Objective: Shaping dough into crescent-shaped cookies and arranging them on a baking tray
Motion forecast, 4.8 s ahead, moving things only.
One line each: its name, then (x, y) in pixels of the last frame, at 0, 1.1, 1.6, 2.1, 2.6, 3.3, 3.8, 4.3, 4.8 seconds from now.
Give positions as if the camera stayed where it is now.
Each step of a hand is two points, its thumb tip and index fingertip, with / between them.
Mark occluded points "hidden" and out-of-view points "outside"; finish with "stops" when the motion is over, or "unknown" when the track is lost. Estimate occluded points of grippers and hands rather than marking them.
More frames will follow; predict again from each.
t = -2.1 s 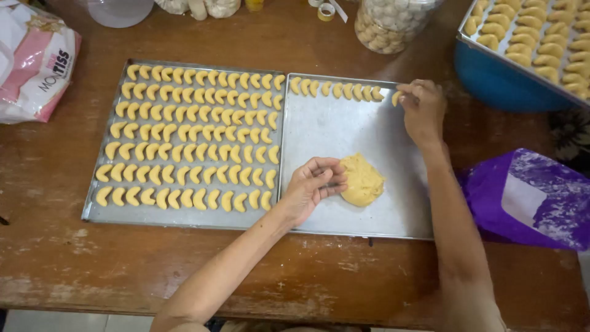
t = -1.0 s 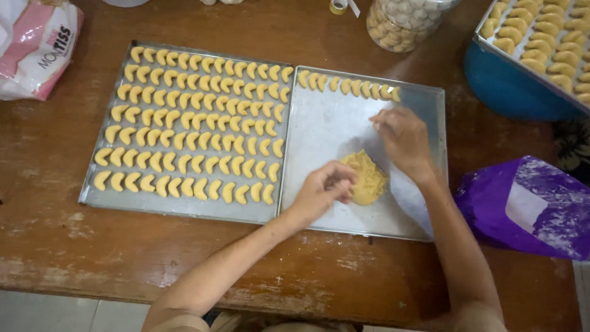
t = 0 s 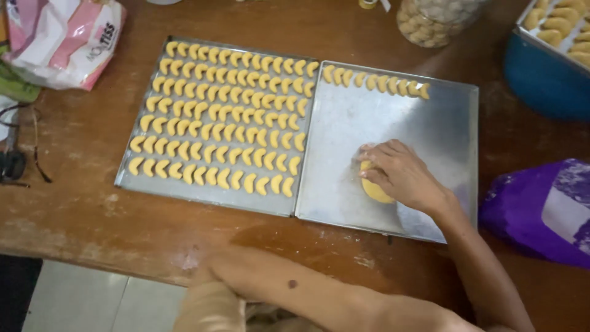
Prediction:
crescent dough cookie: hidden hidden (387, 154) (390, 150) (368, 167) (364, 170) (339, 176) (314, 182) (316, 180)
left hand: outside (367, 178)/(377, 161) (363, 179)/(372, 164) (364, 164)/(369, 149) (360, 159)/(367, 153) (343, 146)/(378, 151) (309, 133)/(353, 129) (291, 119)/(336, 112) (305, 132)/(349, 128)
right hand: (360, 175)/(359, 162) (385, 157)/(381, 150) (387, 160)/(379, 146) (387, 153)/(389, 139) (366, 173)/(367, 159) (358, 172)/(360, 161) (323, 215)/(322, 168) (316, 244)/(308, 188) (318, 220)/(322, 165)

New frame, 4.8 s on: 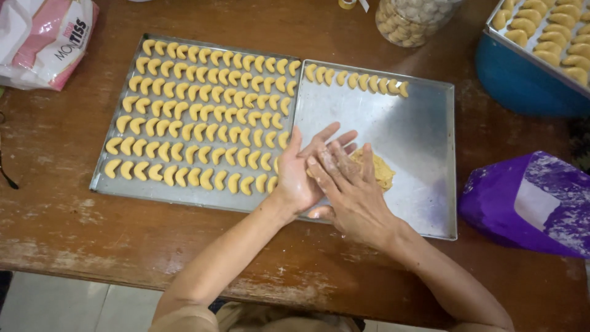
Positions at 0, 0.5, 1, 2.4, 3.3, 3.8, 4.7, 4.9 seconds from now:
crescent dough cookie: (304, 175) (305, 173) hidden (398, 105) (412, 90) stops
left hand: (291, 128)/(335, 124) (279, 116)/(325, 108) (292, 129)/(335, 123) (337, 146)/(346, 148) (332, 150)/(342, 152) (335, 152)/(342, 155) (338, 162)/(344, 155) (342, 162)/(346, 154)
right hand: (307, 216)/(309, 160) (302, 238)/(300, 172) (308, 222)/(304, 162) (408, 102)/(408, 102) (422, 90)/(413, 83) (358, 161)/(358, 148) (382, 145)/(376, 136) (387, 147)/(384, 130)

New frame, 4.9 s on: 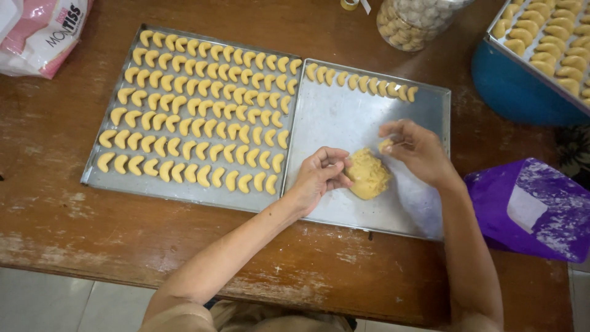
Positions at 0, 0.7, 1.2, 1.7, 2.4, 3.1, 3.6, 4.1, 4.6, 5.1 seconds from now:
crescent dough cookie: (384, 145) (352, 160) (352, 167) (354, 165) (313, 167) (307, 179) (306, 180) (304, 180) (311, 176) (309, 176)
left hand: (341, 163)/(346, 155) (346, 156)/(354, 156) (346, 155)/(352, 165) (343, 154)/(360, 161) (290, 128)/(332, 123) (287, 124)/(336, 119) (295, 131)/(342, 128) (275, 121)/(322, 114) (296, 132)/(339, 128) (283, 121)/(328, 115)
right hand: (385, 150)/(384, 133) (351, 169)/(356, 140) (350, 169)/(347, 158) (355, 167)/(355, 156) (312, 220)/(309, 169) (314, 230)/(303, 188) (314, 221)/(310, 170) (309, 242)/(305, 186) (310, 225)/(312, 165) (306, 245)/(299, 179)

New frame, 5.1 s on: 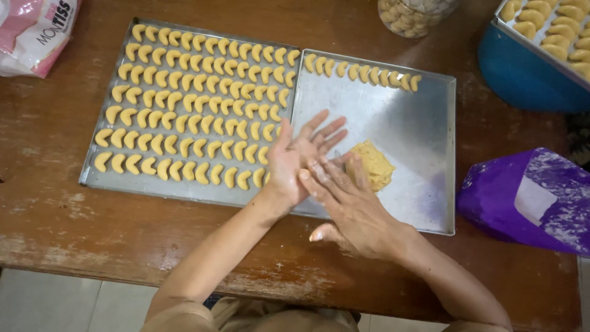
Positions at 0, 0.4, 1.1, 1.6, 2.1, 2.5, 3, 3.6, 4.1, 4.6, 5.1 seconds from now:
crescent dough cookie: (309, 172) (306, 171) (337, 164) (351, 155) (352, 162) (356, 153) (345, 155) (349, 163) (365, 145) (435, 83) (431, 82)
left hand: (281, 116)/(327, 109) (284, 121)/(326, 114) (331, 137)/(350, 135) (347, 149)/(350, 161) (353, 155)/(355, 160) (350, 155)/(353, 160) (339, 147)/(347, 153) (350, 151)/(352, 164) (348, 149)/(361, 147) (349, 156)/(357, 152) (346, 152)/(354, 149)
right hand: (307, 243)/(299, 176) (308, 241)/(299, 175) (344, 170)/(345, 160) (356, 160)/(357, 141) (352, 164)/(350, 155) (362, 151)/(361, 149) (370, 156)/(370, 152) (355, 157)/(352, 150) (368, 144)/(367, 136) (434, 84)/(436, 78) (432, 82)/(435, 73)

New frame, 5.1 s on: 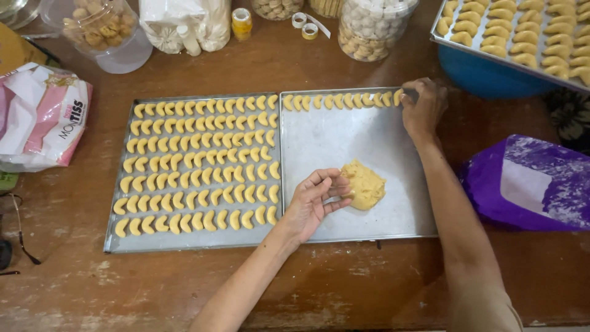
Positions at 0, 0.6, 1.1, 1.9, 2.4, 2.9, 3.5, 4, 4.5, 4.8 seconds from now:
small piece of dough: hidden hidden hidden hidden hidden (355, 154) (338, 179) (342, 176) (340, 183) (339, 182)
left hand: (330, 178)/(338, 173) (330, 177)/(338, 172) (330, 179)/(335, 172) (334, 182)/(337, 178) (335, 183)/(338, 177) (335, 184)/(338, 179) (336, 181)/(339, 180) (335, 177)/(345, 183) (335, 179)/(345, 186) (333, 177)/(342, 190)
right hand: (403, 95)/(403, 87) (397, 105)/(404, 92) (395, 106)/(408, 89) (349, 163)/(348, 164) (343, 163)/(344, 162) (351, 154)/(348, 153) (340, 179)/(337, 172) (339, 189)/(343, 174) (340, 187)/(334, 175) (342, 184)/(339, 176)

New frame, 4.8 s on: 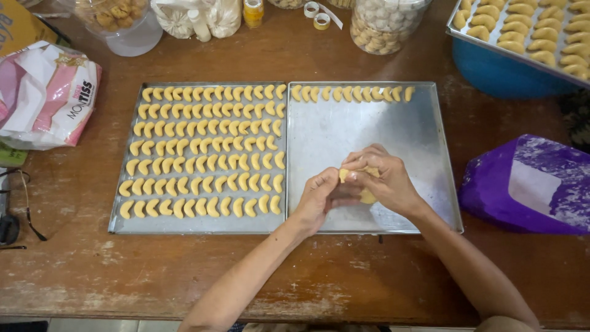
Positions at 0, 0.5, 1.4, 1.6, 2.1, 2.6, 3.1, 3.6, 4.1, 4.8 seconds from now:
small piece of dough: (344, 174) (344, 174) hidden hidden (315, 196) (314, 195) (313, 195) (300, 200) (307, 196) (315, 191)
left hand: (337, 169)/(346, 182) (336, 161)/(364, 172) (292, 152)/(340, 145) (285, 152)/(331, 141) (281, 150)/(328, 139) (281, 150)/(324, 139) (293, 157)/(335, 147) (273, 148)/(316, 135) (287, 153)/(329, 143) (291, 154)/(333, 146)
right hand: (347, 177)/(343, 168) (342, 178)/(343, 167) (322, 222)/(314, 187) (315, 241)/(297, 196) (318, 226)/(311, 193) (313, 239)/(296, 200) (321, 227)/(304, 187) (318, 251)/(300, 210) (319, 231)/(301, 184) (323, 216)/(314, 172)

